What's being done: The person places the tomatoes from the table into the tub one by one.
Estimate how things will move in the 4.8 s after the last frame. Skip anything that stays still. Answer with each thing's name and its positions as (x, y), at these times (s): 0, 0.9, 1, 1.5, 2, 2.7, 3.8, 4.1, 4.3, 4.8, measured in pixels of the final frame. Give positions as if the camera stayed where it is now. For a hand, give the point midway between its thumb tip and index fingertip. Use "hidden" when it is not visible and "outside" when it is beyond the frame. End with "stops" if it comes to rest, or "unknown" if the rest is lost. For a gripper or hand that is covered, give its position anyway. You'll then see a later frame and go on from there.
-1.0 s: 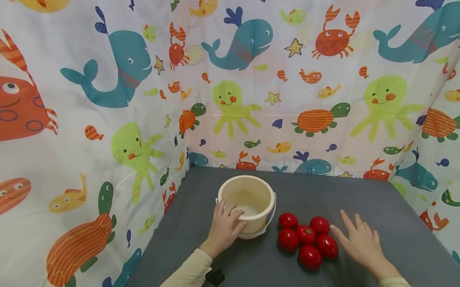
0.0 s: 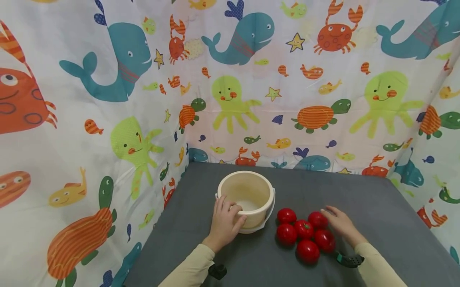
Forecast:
red tomato: (318, 221) (317, 220) (317, 220) (319, 217) (308, 188) (257, 177) (243, 197) (243, 198) (243, 199) (253, 207)
right hand: (324, 207) (317, 211) (317, 211) (321, 206) (310, 178) (259, 168) (241, 190) stops

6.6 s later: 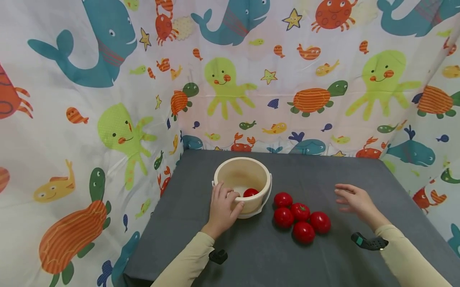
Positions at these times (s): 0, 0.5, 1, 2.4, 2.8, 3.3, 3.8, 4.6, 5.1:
red tomato: (321, 222) (321, 222) (320, 221) (320, 198) (308, 177) (284, 155) (260, 160) (242, 180) (242, 195)
right hand: (336, 187) (324, 205) (318, 210) (319, 189) (306, 168) (283, 147) (258, 152) (240, 173) (240, 176)

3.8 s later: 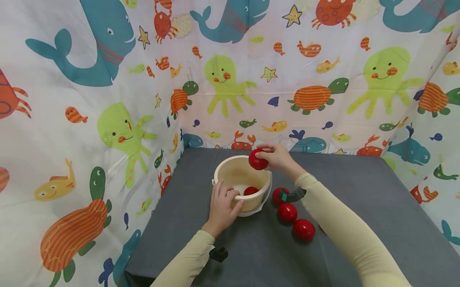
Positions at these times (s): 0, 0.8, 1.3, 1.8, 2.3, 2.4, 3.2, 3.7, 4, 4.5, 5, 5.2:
red tomato: (259, 159) (241, 179) (242, 195) stops
right hand: (258, 151) (240, 171) (239, 175) (239, 175) (256, 163) (266, 160) (350, 179) (352, 202) (338, 208) (330, 210) (331, 209) (331, 203)

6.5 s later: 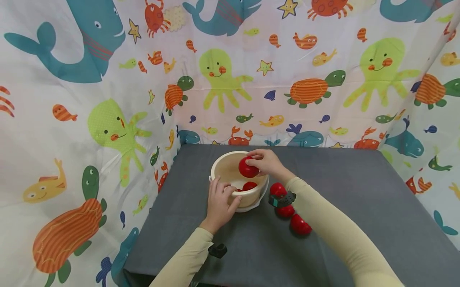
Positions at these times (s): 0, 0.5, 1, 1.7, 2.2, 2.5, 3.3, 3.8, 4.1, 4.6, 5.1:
red tomato: (249, 167) (231, 184) stops
red tomato: (300, 226) (300, 226) (300, 226) (300, 226) (300, 226) (300, 226) (299, 225) (299, 224) (304, 219) (310, 187) (286, 159)
right hand: (249, 158) (243, 164) (244, 164) (290, 160) (321, 182) (320, 197) (297, 213) (298, 213) (303, 207) (308, 178) (285, 150)

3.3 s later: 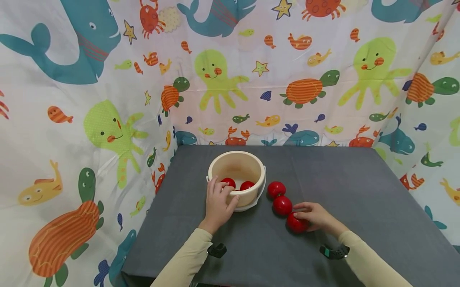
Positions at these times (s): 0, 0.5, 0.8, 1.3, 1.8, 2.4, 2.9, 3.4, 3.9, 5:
red tomato: (298, 222) (297, 222) (302, 216) (308, 185) (283, 158) (244, 168) (239, 180) stops
right hand: (295, 211) (296, 211) (301, 206) (305, 176) (282, 150) (244, 159) (241, 165) (243, 164) (270, 156) (282, 199)

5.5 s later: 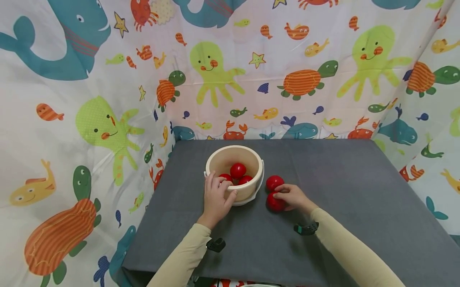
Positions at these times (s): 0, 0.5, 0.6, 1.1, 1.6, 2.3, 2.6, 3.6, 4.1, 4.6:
red tomato: (276, 202) (273, 201) (273, 197) (277, 159) (249, 155) (237, 168) (240, 174) (243, 177) stops
right hand: (275, 193) (273, 191) (274, 187) (278, 150) (250, 146) (238, 160) (239, 161) (274, 151) (287, 163) (276, 175)

